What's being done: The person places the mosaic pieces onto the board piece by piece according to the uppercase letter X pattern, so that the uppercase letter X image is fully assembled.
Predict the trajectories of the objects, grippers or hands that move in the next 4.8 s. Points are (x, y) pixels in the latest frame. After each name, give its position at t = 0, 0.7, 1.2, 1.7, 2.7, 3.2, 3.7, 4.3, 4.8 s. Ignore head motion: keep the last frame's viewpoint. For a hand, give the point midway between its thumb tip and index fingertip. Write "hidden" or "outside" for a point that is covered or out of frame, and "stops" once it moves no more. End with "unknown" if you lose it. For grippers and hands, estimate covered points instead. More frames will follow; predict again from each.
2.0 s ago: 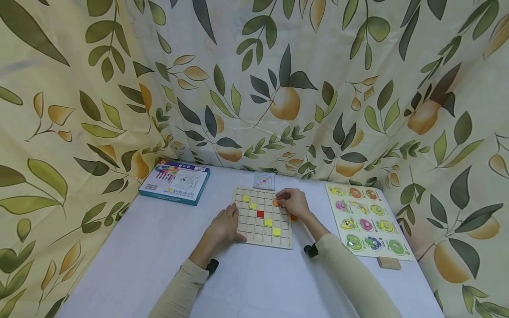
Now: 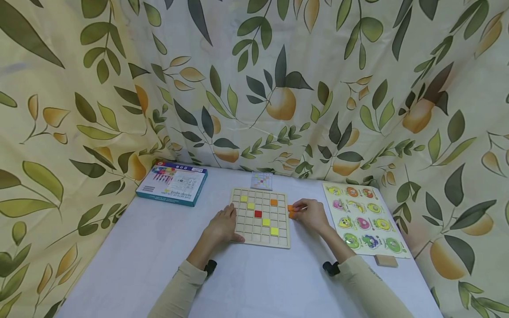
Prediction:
orange square mosaic tile: (292, 213) (279, 207) (270, 207) (266, 208) stops
orange square mosaic tile: (290, 208) hidden hidden hidden hidden (291, 208) (292, 208) (282, 208) (263, 213)
right hand: (302, 211) (289, 202) (280, 202) (275, 203) (286, 201) (299, 205) (300, 207) (291, 202) (273, 207)

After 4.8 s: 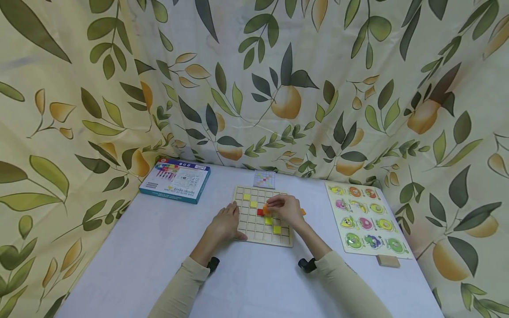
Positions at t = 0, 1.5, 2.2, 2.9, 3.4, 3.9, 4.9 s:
orange square mosaic tile: (266, 211) (251, 218) stops
orange square mosaic tile: (303, 212) (303, 212) (302, 212) (301, 211) (301, 212) (297, 212) (273, 213)
right hand: (276, 205) (262, 215) (282, 208) (309, 211) (311, 211) (308, 210) (284, 211)

